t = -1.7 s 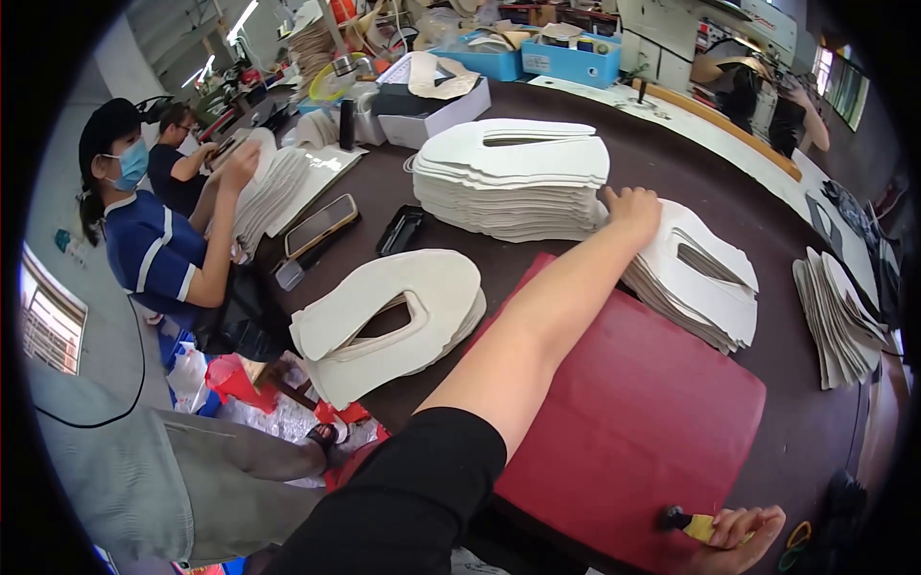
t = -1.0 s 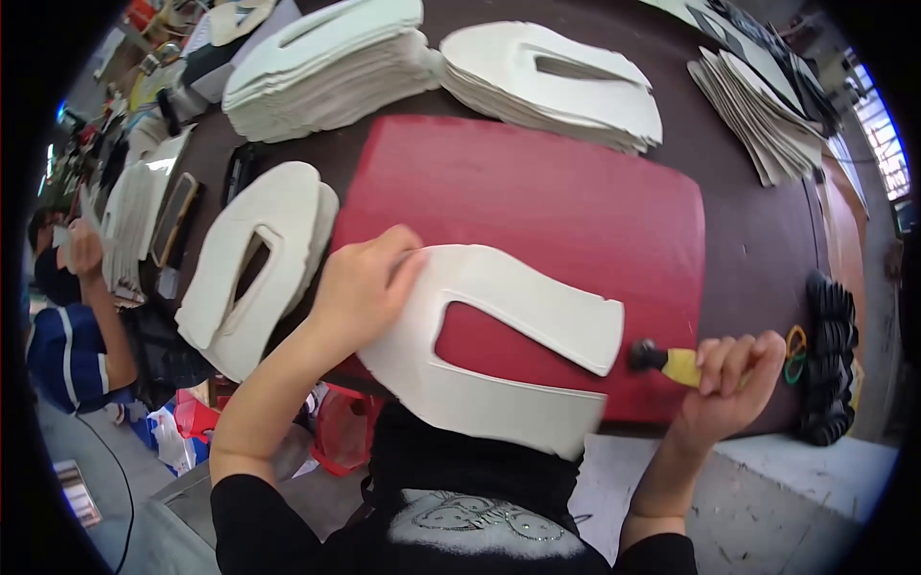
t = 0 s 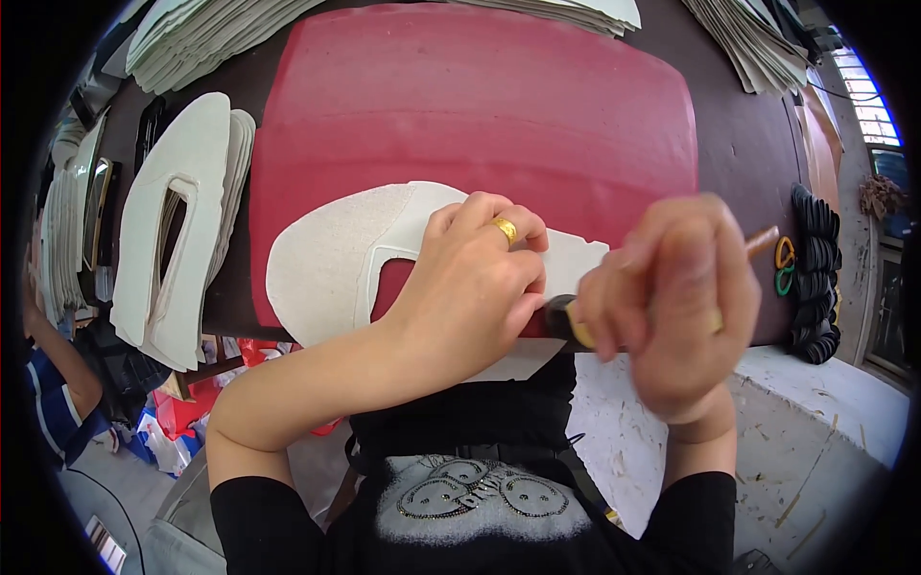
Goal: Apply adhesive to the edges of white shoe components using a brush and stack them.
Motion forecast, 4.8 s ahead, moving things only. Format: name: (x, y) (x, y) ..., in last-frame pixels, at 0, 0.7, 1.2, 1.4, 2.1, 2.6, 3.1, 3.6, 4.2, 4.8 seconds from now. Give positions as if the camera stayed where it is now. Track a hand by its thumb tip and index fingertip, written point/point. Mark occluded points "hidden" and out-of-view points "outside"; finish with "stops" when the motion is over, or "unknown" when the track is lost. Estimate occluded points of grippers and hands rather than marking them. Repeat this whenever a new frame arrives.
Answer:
small hammer with yellow-wrapped handle: (581, 323) (669, 263) (634, 199) (623, 180) (618, 306) (627, 363) (562, 321) (469, 289) (433, 250) (406, 284)
white U-shaped shoe upper: (410, 276) (463, 257) (316, 333) (385, 249) (427, 271) (426, 273) (415, 283) (405, 290) (388, 277) (379, 266)
left hand: (533, 294)/(526, 299) (560, 271)/(558, 273) (633, 299)/(673, 221) (498, 252)/(500, 223) (511, 291)/(508, 287) (506, 290)/(503, 289) (466, 276)/(465, 273) (438, 264)/(438, 263) (401, 251)/(399, 251) (386, 239)/(387, 239)
right hand: (807, 331)/(723, 348) (746, 197)/(734, 230) unknown

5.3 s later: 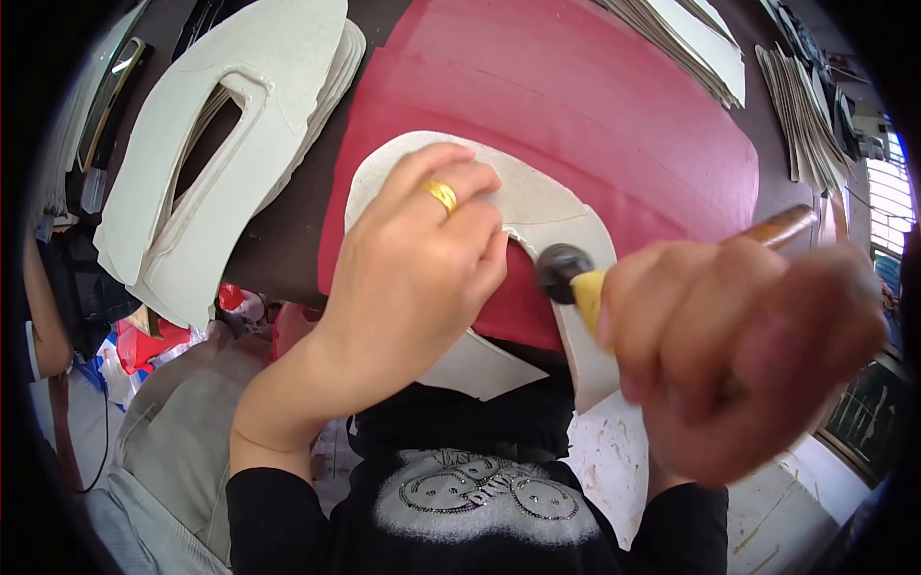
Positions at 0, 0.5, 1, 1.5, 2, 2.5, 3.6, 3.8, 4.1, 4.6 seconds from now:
small hammer with yellow-wrapped handle: (591, 298) (593, 246) (700, 266) (617, 278) (590, 268) (621, 286) (662, 330) (685, 368) (675, 335) (680, 310)
white U-shaped shoe upper: (482, 247) (475, 239) (495, 264) (516, 256) (511, 244) (515, 248) (551, 306) (558, 305) (551, 299) (537, 297)
left hand: (479, 226)/(477, 225) (451, 243)/(457, 243) (494, 234)/(501, 234) (501, 252)/(500, 255) (481, 243)/(484, 244) (469, 249)/(478, 246) (559, 258)/(565, 254) (552, 260)/(559, 256) (544, 257)/(556, 255) (497, 269)/(507, 265)
right hand: (758, 150)/(690, 173) (749, 127)/(670, 154) (758, 190)/(691, 226) (853, 320)/(797, 347) (746, 183)/(671, 218) (773, 192)/(670, 164) (800, 336)/(755, 348) (808, 333)/(758, 345) (821, 294)/(768, 297) (795, 219)/(736, 234)

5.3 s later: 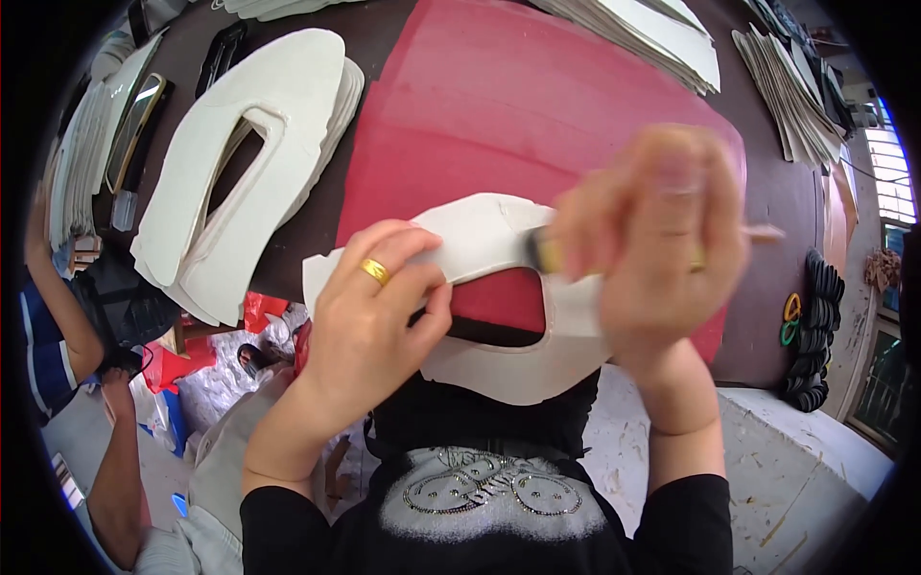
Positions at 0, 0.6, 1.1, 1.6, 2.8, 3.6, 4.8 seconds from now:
small hammer with yellow-wrapped handle: (553, 250) (608, 276) (568, 308) (524, 312) (738, 310) (731, 327) (738, 339)
white U-shaped shoe upper: (511, 299) (591, 288) (573, 286) (524, 295) (174, 146) (233, 138) (233, 138)
white U-shaped shoe upper: (659, 17) (659, 17) (659, 17) (659, 17) (659, 17) (655, 2) (528, 268)
left hand: (436, 282)/(441, 274) (503, 269)/(513, 261) (463, 288)/(472, 278) (409, 296)/(413, 288) (129, 138)/(121, 130) outside (530, 292)/(557, 240)
right hand: (695, 157)/(648, 146) (794, 214)/(736, 214) (757, 235)/(687, 249) (589, 191)/(527, 221) (818, 307)/(806, 304) (803, 330)/(787, 326) (833, 328)/(807, 330)

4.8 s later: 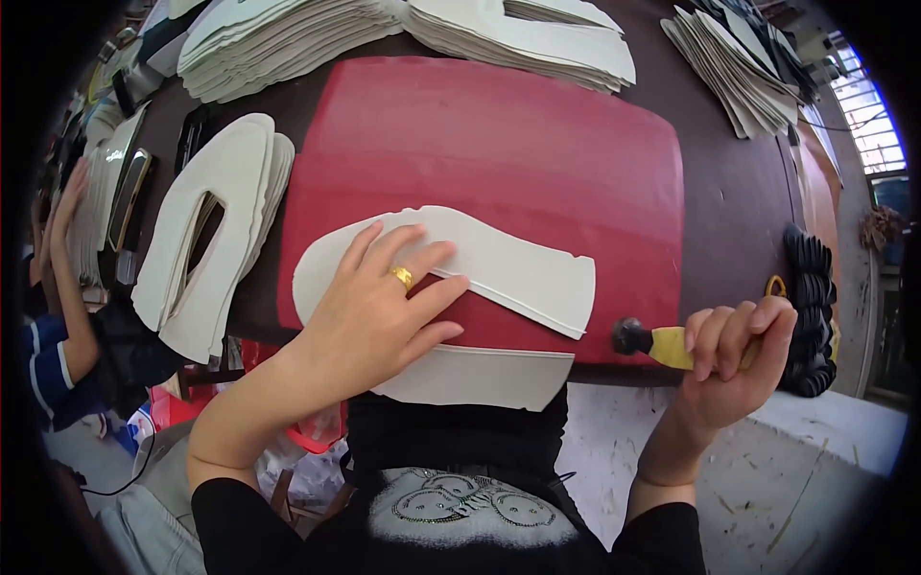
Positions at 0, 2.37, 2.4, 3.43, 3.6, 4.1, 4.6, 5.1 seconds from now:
small hammer with yellow-wrapped handle: (671, 346) (456, 301) (439, 292) (420, 282) (410, 295) (398, 295) (369, 267) (383, 252)
white U-shaped shoe upper: (439, 305) (400, 301) (400, 299) (394, 288) (394, 286) (390, 284) (372, 282) (392, 276)
left hand: (456, 327)/(473, 277) (425, 285)/(423, 282) (422, 287)/(420, 283) (418, 273)/(414, 273) (417, 272)/(412, 273) (400, 268)/(396, 268) (373, 286)/(369, 284) (384, 284)/(382, 280)
right hand: (792, 310)/(754, 320) (565, 196)/(532, 253) (558, 189)/(527, 241) (533, 192)/(492, 238) (524, 198)/(478, 228) (484, 163)/(425, 157) (380, 110)/(369, 157) (496, 150)/(441, 194)

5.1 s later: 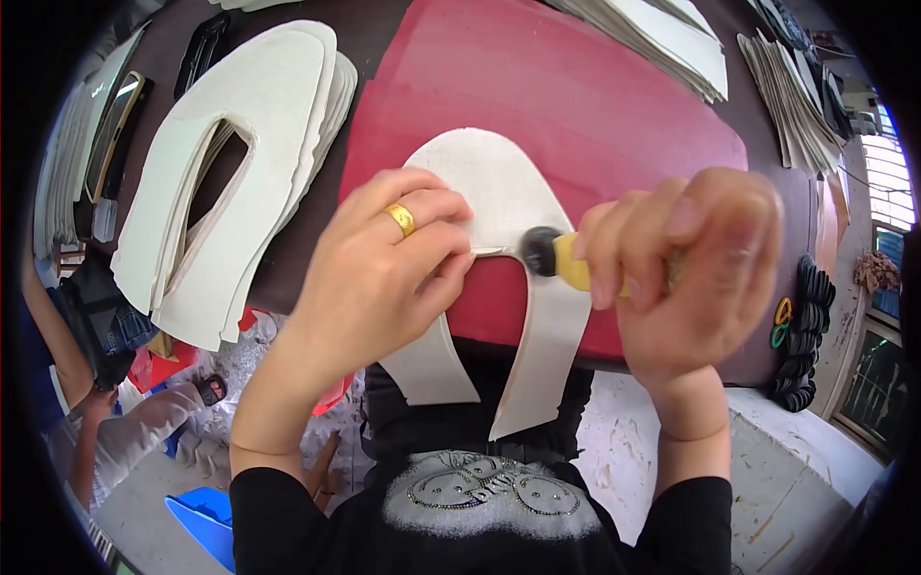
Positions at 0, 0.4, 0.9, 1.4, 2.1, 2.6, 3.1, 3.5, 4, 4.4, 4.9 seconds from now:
small hammer with yellow-wrapped handle: (573, 262) (593, 270) (606, 265) (527, 126) (630, 278) (651, 325) (663, 329) (653, 264) (622, 297) (712, 265) (710, 318)
white U-shaped shoe upper: (486, 256) (479, 246) (477, 255) (454, 223) (522, 308) (559, 320) (576, 315) (563, 307) (549, 312) (543, 308) (559, 314)
left hand: (456, 256)/(462, 255) (449, 256)/(453, 255) (437, 264)/(443, 260) (425, 239)/(424, 238) (493, 253)/(490, 255) (559, 266)/(563, 270) (534, 274)/(544, 277) (508, 284)/(513, 280) (454, 309)/(460, 308) (438, 323)/(443, 317) (464, 328)/(470, 303)
right hand: (769, 211)/(696, 225) (724, 134)/(624, 176) (686, 130)/(645, 180) (595, 95)/(557, 135) (744, 180)/(677, 192) (786, 316)/(752, 330) (820, 322)/(772, 312) (793, 259)/(723, 255) (794, 274)/(699, 260) (750, 227)/(682, 217) (826, 312)/(794, 308)

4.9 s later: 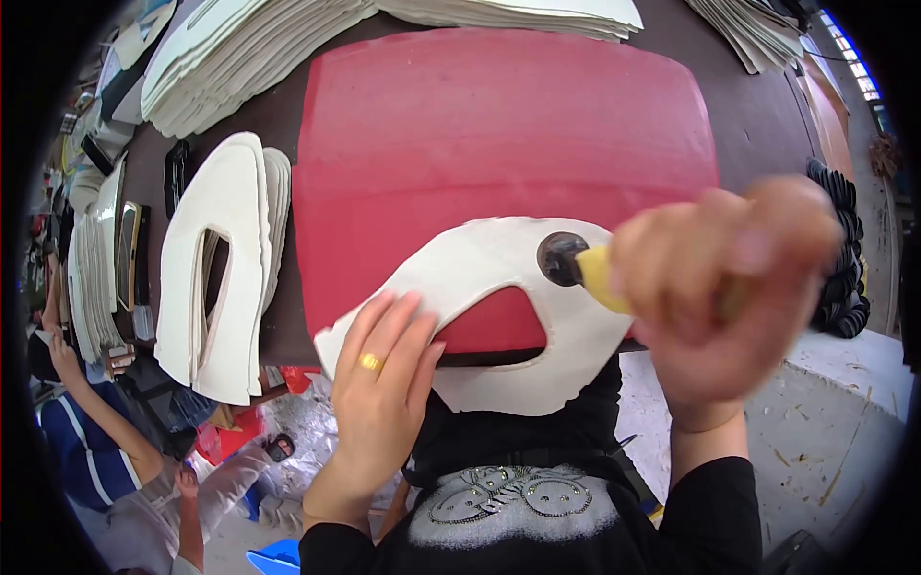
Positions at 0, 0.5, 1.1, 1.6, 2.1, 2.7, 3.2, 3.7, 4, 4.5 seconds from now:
small hammer with yellow-wrapped handle: (603, 275) (577, 288) (423, 341) (364, 321) (717, 314) (743, 271) (736, 267) (713, 257) (734, 265) (726, 238)
white U-shaped shoe upper: (497, 312) (524, 307) (482, 315) (452, 327) (492, 327) (363, 263) (208, 259) (193, 250) stops
white U-shaped shoe upper: outside outside outside outside outside outside outside outside outside (526, 194)
left hand: (438, 345)/(432, 321) (457, 298)/(451, 292) (416, 316)/(417, 315) (385, 325)/(380, 328) (357, 317)/(355, 297) (288, 294)/(275, 259) (286, 280)/(243, 226) (322, 132)/(308, 104) outside (435, 75)/(428, 71)
right hand: (792, 207)/(723, 219) (708, 187)/(636, 226) (674, 286)/(538, 364) (337, 209)/(327, 236) unknown

